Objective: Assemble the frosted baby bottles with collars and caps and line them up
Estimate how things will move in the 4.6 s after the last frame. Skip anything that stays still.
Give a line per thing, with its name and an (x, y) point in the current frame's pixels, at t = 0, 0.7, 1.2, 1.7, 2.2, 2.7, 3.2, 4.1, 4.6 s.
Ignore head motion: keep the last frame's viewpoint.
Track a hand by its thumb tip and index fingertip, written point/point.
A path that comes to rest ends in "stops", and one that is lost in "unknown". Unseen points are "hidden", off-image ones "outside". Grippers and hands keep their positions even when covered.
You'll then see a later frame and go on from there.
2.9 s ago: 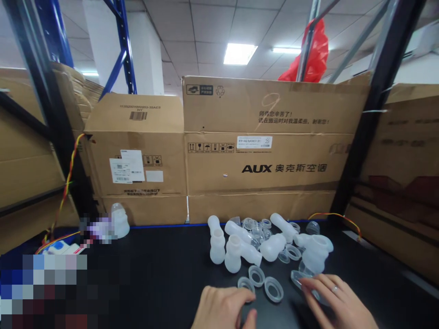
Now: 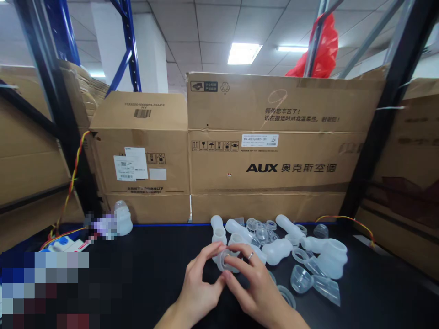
frosted baby bottle: (236, 241) (236, 241) (236, 241) (236, 241) (235, 256) (216, 281) (220, 277) (221, 274) (221, 274)
translucent collar ring: (226, 261) (230, 259) (232, 257) (231, 257) (215, 256) (217, 263) (218, 259) stops
clear silicone nipple: (230, 260) (226, 258) (222, 257) (223, 258) (211, 252) hidden hidden hidden hidden
left hand: (224, 270)/(222, 247) (214, 291)/(235, 270) (222, 271)/(224, 255) (215, 256)/(218, 260) (207, 244)/(209, 250) (215, 250)/(216, 257) (224, 265)/(221, 254) (216, 255)/(210, 244) (221, 262)/(213, 253)
right hand: (230, 274)/(222, 263) (221, 302)/(221, 295) (231, 269)/(223, 265) (236, 267)/(238, 244) (235, 262)/(241, 232) (215, 296)/(218, 248) (221, 287)/(225, 241) (222, 280)/(229, 238) (220, 283)/(227, 241)

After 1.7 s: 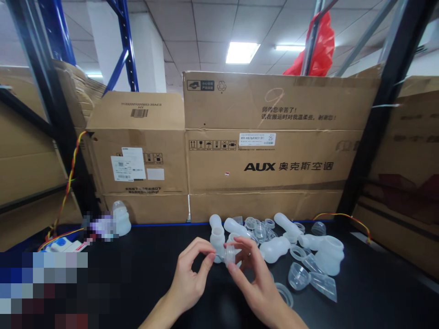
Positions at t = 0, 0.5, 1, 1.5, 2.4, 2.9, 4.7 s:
frosted baby bottle: (233, 245) (232, 255) (214, 279) (218, 275) (219, 272) (220, 272) (225, 282)
translucent collar ring: (229, 255) (213, 254) (214, 262) (216, 258) (219, 255) (218, 256) (224, 264)
clear silicone nipple: (221, 257) (209, 251) hidden hidden hidden hidden hidden
left hand: (212, 255)/(215, 258) (205, 243)/(206, 248) (212, 249)/(213, 255) (222, 264)/(219, 253) (214, 254)/(208, 243) (219, 261)/(211, 252) (224, 271)/(228, 256)
right hand: (233, 265)/(236, 243) (233, 260)/(239, 231) (213, 294)/(216, 246) (219, 285)/(223, 240) (220, 278)/(227, 237) (218, 282)/(225, 239) unknown

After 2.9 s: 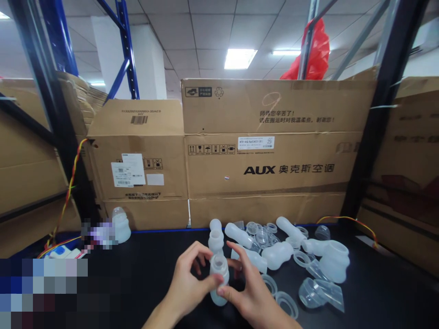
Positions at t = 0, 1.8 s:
frosted baby bottle: (219, 281) (224, 292)
translucent collar ring: (219, 263) (225, 272)
left hand: (219, 269)/(212, 260) (224, 279)/(228, 263)

